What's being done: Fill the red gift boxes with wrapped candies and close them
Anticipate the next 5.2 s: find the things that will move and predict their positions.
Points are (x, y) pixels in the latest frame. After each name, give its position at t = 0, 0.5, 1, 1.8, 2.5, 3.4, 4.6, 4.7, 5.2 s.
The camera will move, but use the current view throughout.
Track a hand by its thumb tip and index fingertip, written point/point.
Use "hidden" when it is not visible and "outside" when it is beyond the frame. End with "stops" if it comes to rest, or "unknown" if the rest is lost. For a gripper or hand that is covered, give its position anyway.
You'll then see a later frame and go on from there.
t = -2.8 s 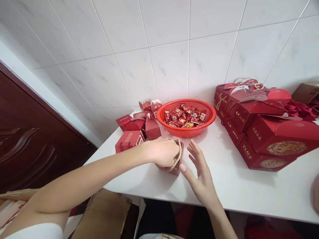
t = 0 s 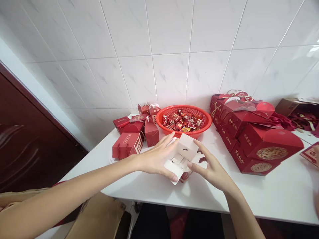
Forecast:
small red gift box with tan rope handle: (182, 163) (181, 162) (184, 158) (181, 154) stops
left hand: (179, 183)/(183, 141) (174, 161)/(173, 138) (179, 148)/(179, 137) (170, 127)/(169, 129) unknown
right hand: (189, 161)/(192, 140) (192, 159)/(190, 141) (195, 152)/(199, 138) (206, 138)/(205, 134) (196, 125)/(193, 127) (184, 116)/(188, 116) (190, 113)/(191, 113) stops

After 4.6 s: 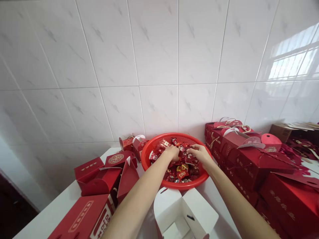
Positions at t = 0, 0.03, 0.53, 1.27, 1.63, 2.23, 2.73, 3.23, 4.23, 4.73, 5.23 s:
left hand: (177, 161)/(179, 158) (178, 162)/(179, 157) (175, 165)/(175, 158) (180, 158)/(180, 158) (180, 153)/(178, 151) (184, 168)/(185, 164) (183, 155)/(184, 160) (177, 150)/(179, 155) (184, 164)/(181, 165) (183, 151)/(183, 148) (171, 146)/(172, 145)
right hand: (187, 151)/(190, 151) (187, 151)/(190, 151) (188, 151)/(190, 151) (188, 150)/(190, 148) (188, 149)/(190, 148) (190, 149)/(191, 149) (190, 148)/(192, 148) (192, 145)/(194, 146) stops

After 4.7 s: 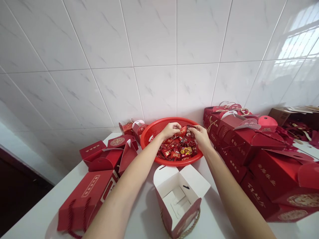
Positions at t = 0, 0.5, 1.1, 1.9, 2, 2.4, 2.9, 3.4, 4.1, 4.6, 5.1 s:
handful of wrapped candies: (190, 136) (192, 135) (191, 135) (191, 135) (191, 134) (191, 134) (191, 134) (190, 134) (193, 132) (193, 131) (189, 129)
left hand: (180, 133)/(180, 130) (168, 130)/(170, 129) (170, 144)/(170, 142) (172, 142)/(173, 140) (172, 139)/(173, 139) (169, 139)/(174, 132) (171, 142)/(177, 135) (184, 130)/(182, 125) (184, 145)/(186, 146) (180, 133)/(178, 137) (176, 123)/(174, 128)

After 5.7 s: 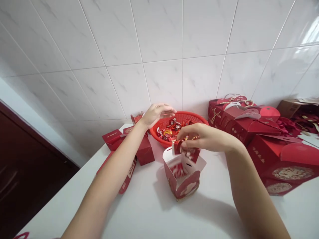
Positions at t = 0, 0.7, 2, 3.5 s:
small red gift box with tan rope handle: (182, 174) (181, 175) (185, 182) (192, 183)
handful of wrapped candies: (186, 150) (176, 175) hidden hidden
left hand: (173, 108)/(173, 112) (167, 169)/(176, 154) (180, 181)/(185, 176) (184, 183)/(189, 180)
right hand: (183, 143)/(179, 144) (193, 168)/(191, 159) (195, 184)/(196, 171) (202, 219)/(196, 219)

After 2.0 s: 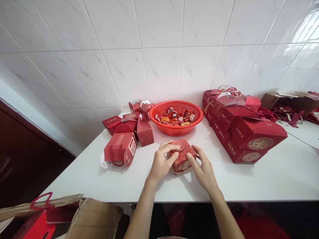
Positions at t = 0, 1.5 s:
right hand: (189, 154)/(190, 147) (193, 179)/(188, 179)

